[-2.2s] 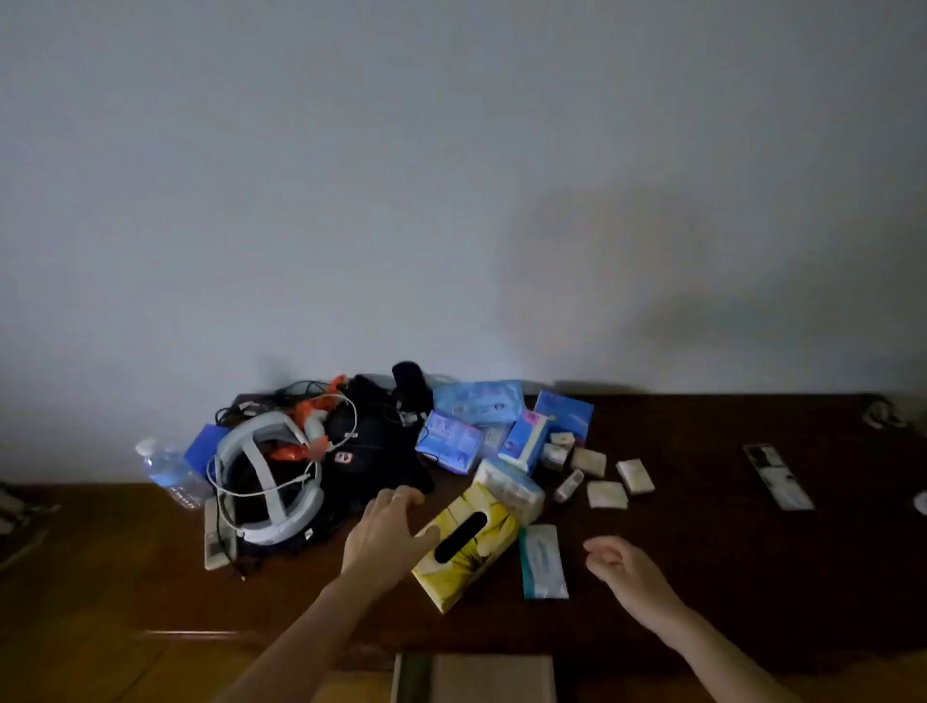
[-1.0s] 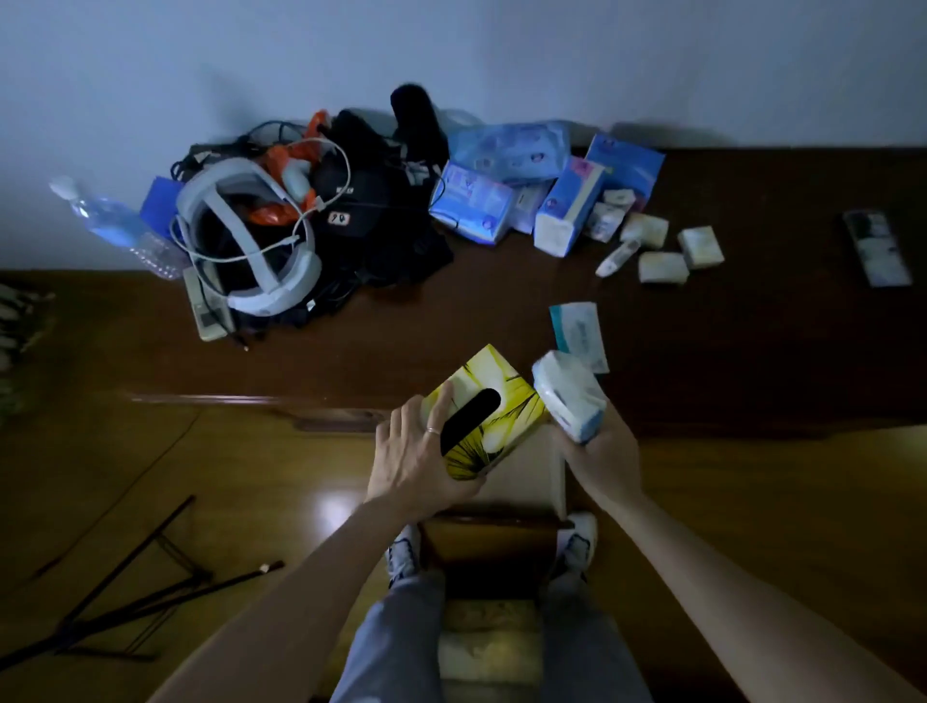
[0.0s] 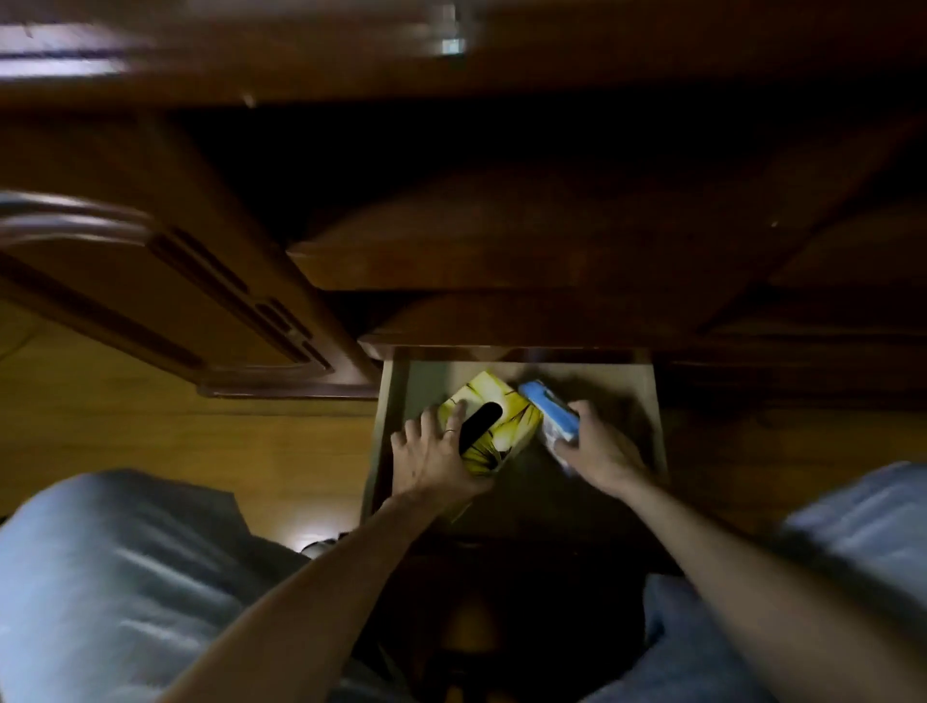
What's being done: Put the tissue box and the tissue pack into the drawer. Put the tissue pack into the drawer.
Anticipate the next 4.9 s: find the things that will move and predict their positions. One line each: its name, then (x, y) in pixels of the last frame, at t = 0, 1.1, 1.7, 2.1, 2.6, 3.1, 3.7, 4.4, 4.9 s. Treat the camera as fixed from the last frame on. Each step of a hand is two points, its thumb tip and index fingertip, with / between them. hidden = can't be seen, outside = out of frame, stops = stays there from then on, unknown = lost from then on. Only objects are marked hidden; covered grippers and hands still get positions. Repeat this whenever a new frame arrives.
yellow tissue box: (479, 426) (442, 456) (428, 462) (425, 464) (424, 476) stops
white tissue pack with blue stripe: (550, 415) (546, 428) (500, 482) (487, 494) (488, 564) (488, 564) (488, 564) (488, 564) hidden
crumpled blue tissue pack: outside outside outside outside outside outside outside (525, 342) (484, 529)
white and teal wipes packet: outside outside outside outside outside outside outside (717, 274) (567, 551)
left hand: (501, 473)/(456, 396) (482, 484)/(459, 422) (437, 471)/(425, 465) (437, 471)/(420, 492) (398, 287)/(400, 259) outside outside (425, 341)/(455, 370) (471, 449)/(490, 443)
right hand: (554, 439)/(567, 410) (547, 442)/(568, 410) (510, 476)/(503, 426) (497, 504)/(503, 457) (532, 305)/(514, 286) outside outside (721, 273)/(708, 205) (521, 500)/(525, 499)

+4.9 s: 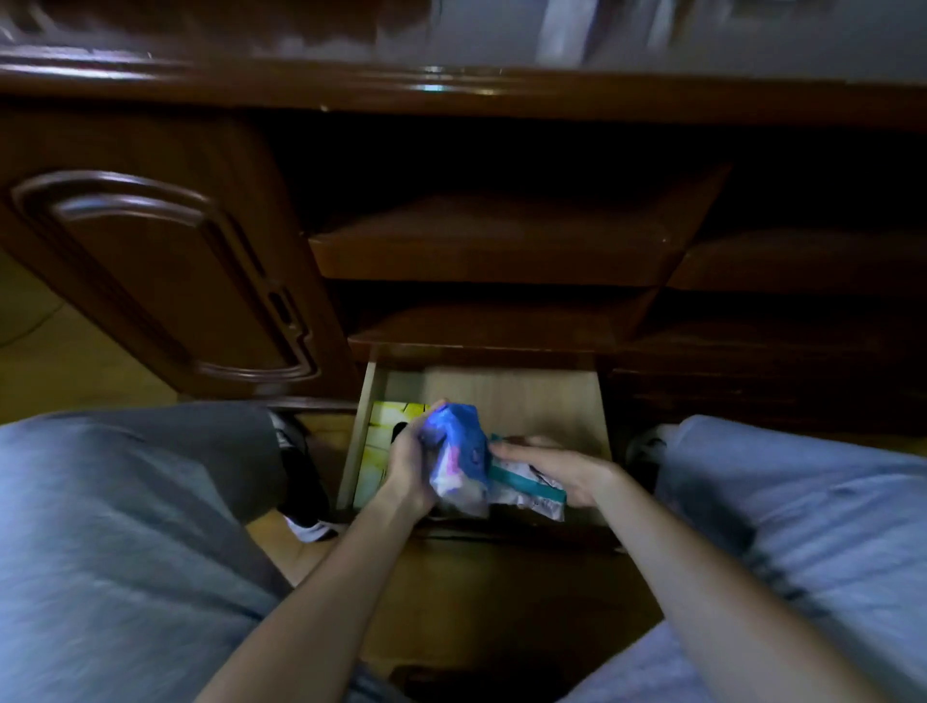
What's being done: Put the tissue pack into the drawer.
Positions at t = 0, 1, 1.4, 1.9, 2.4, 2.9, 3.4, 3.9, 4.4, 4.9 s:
crumpled blue tissue pack: (456, 457) (460, 467) (472, 466) (478, 471) (485, 462) (475, 459) (466, 475) stops
white and teal wipes packet: (524, 487) (511, 501) (512, 500) (524, 459) (520, 483) (538, 475) (516, 441) stops
left hand: (445, 411)/(461, 412) (403, 454)/(407, 439) (459, 495)/(467, 443) (458, 487)/(477, 436) (464, 500)/(489, 431) (473, 488)/(484, 467) (452, 423)/(456, 412) outside outside outside
right hand: (487, 451)/(490, 463) (481, 481)/(490, 471) (476, 482)/(485, 481) (522, 482)/(514, 450) (531, 497)/(530, 460) (530, 475)/(550, 450) (531, 409)/(545, 403) outside outside outside

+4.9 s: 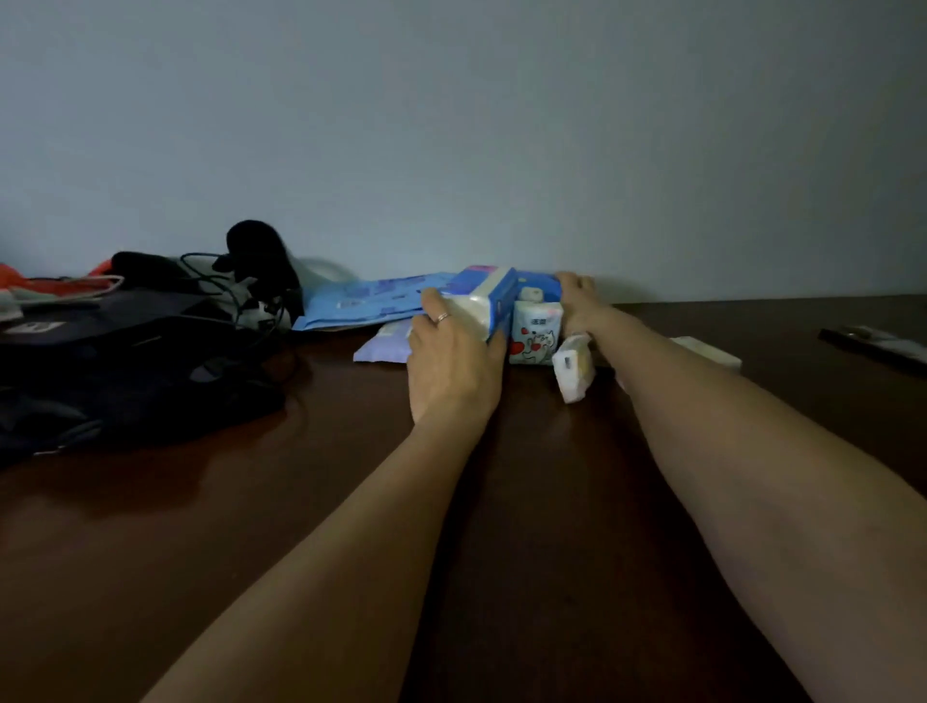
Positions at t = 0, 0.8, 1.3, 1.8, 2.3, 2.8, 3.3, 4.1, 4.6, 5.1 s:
blue tissue pack with pink flower: (479, 300) (394, 288) (444, 312) (388, 328) outside outside outside outside outside outside
blue tissue pack with pink flower: (539, 287) (559, 288) (523, 291) (623, 217) hidden outside outside outside outside outside
left hand: (497, 324)/(421, 289) (435, 341)/(331, 326) (473, 344)/(402, 314) (447, 362)/(299, 352) unknown
right hand: (539, 326)/(555, 285) (670, 275)/(670, 284) (542, 317)/(547, 276) (587, 293)/(674, 207) unknown

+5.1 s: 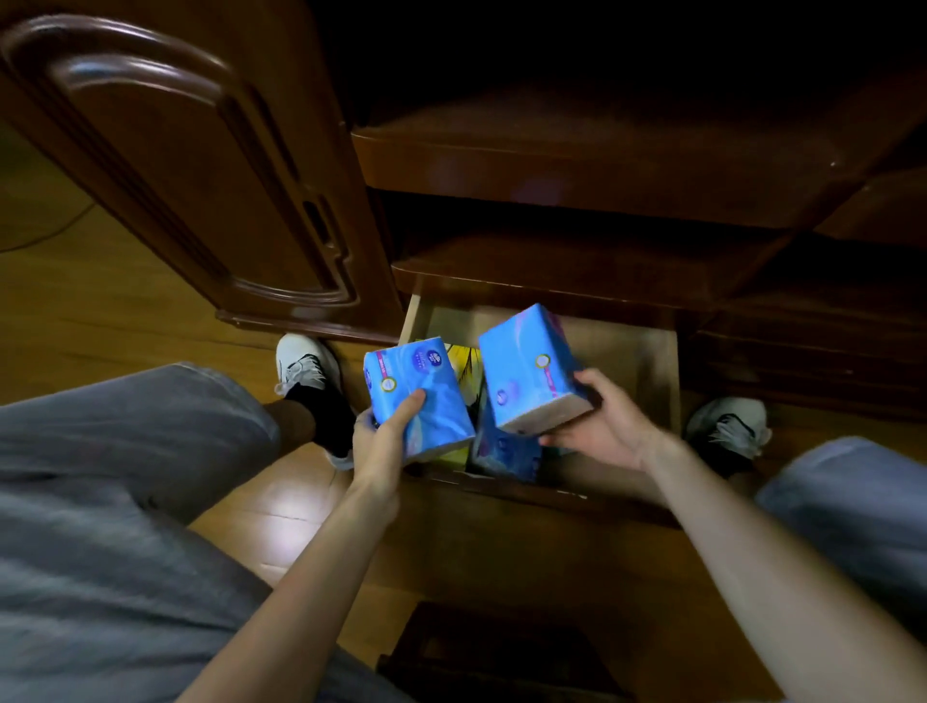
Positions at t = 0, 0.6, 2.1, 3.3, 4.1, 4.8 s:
white and teal wipes packet: (571, 432) (571, 432) (555, 407) (704, 412) (682, 388) (658, 405)
blue tissue pack with pink flower: (419, 397) (409, 386) (439, 459) (633, 492) (630, 459) (630, 459)
blue tissue pack with pink flower: (533, 368) (484, 355) (438, 390) (645, 441) (572, 417) (575, 450)
left hand: (424, 395)/(404, 401) (403, 376)/(387, 374) (432, 399)/(416, 373) (664, 437)/(638, 435) (593, 410)/(532, 343) (604, 440)/(565, 393)
right hand: (566, 376)/(532, 386) (492, 355)/(507, 316) (553, 415)/(568, 409) (701, 419)/(706, 405) (675, 390)/(693, 384) (656, 412)/(675, 399)

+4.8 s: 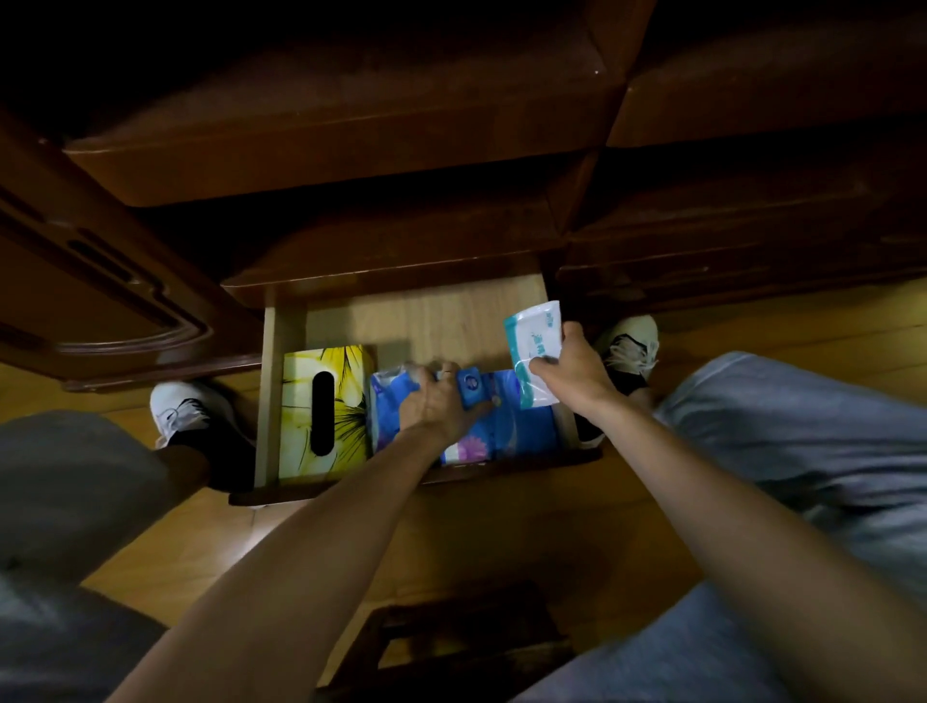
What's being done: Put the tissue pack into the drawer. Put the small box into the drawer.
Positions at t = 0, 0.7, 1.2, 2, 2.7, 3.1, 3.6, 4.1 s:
white and teal wipes packet: (535, 352) (483, 346) (445, 350) (473, 354) (491, 350) stops
blue tissue pack with pink flower: (466, 420) (442, 412) stops
left hand: (495, 401)/(451, 365) (384, 415)/(378, 382) (396, 423)/(391, 437) (391, 411)/(380, 392) outside outside outside outside
right hand: (534, 359)/(549, 341) (505, 344)/(498, 319) (461, 346)/(452, 336) (495, 353)/(500, 341) outside outside outside outside

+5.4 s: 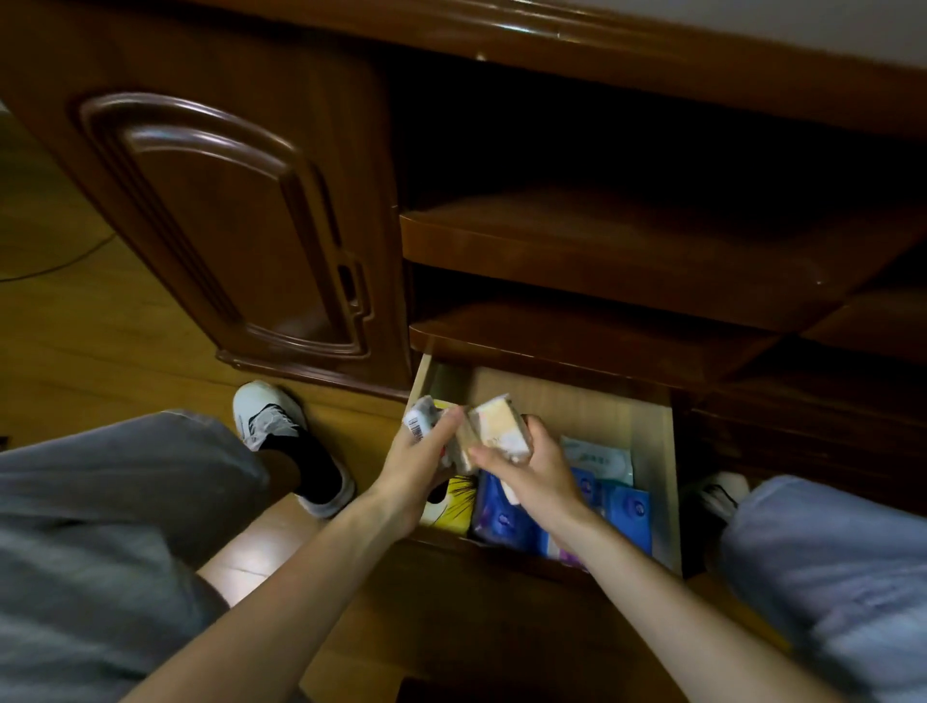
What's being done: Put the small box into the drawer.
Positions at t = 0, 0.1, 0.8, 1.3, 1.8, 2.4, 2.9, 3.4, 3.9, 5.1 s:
small cream pocket tissue pack: (497, 426) (496, 422) (503, 399) (448, 379) (448, 379) (448, 379) (448, 379) (448, 379) hidden hidden
small cream pocket tissue pack: (511, 481) (509, 483) (522, 437) (479, 412) (506, 418) (475, 396) (474, 395) hidden hidden hidden
small cream pocket tissue pack: (461, 442) (460, 439) (420, 449) (415, 450) (424, 446) (431, 449) (436, 434) (469, 395) (442, 383) (453, 376)
small white cartoon-print tissue pack: (422, 419) (426, 421) (395, 427) (392, 430) (399, 426) (408, 428) (411, 416) (393, 403) (383, 411) (481, 392)
left hand: (465, 411)/(461, 408) (464, 401)/(482, 410) (426, 409)/(414, 431) (423, 412)/(407, 430) (432, 406)/(416, 423) (437, 413)/(423, 424) (448, 399)/(426, 412) (412, 401)/(397, 402) (391, 412)/(384, 402) (419, 414)/(432, 397)
right hand: (472, 441)/(493, 425) (471, 440)/(492, 423) (506, 405)/(508, 403) (454, 386)/(464, 387) (516, 383)/(504, 406) (492, 398)/(501, 395) (492, 386)/(497, 388) (473, 396)/(480, 396) (452, 378)/(458, 385) (490, 384)/(495, 380)

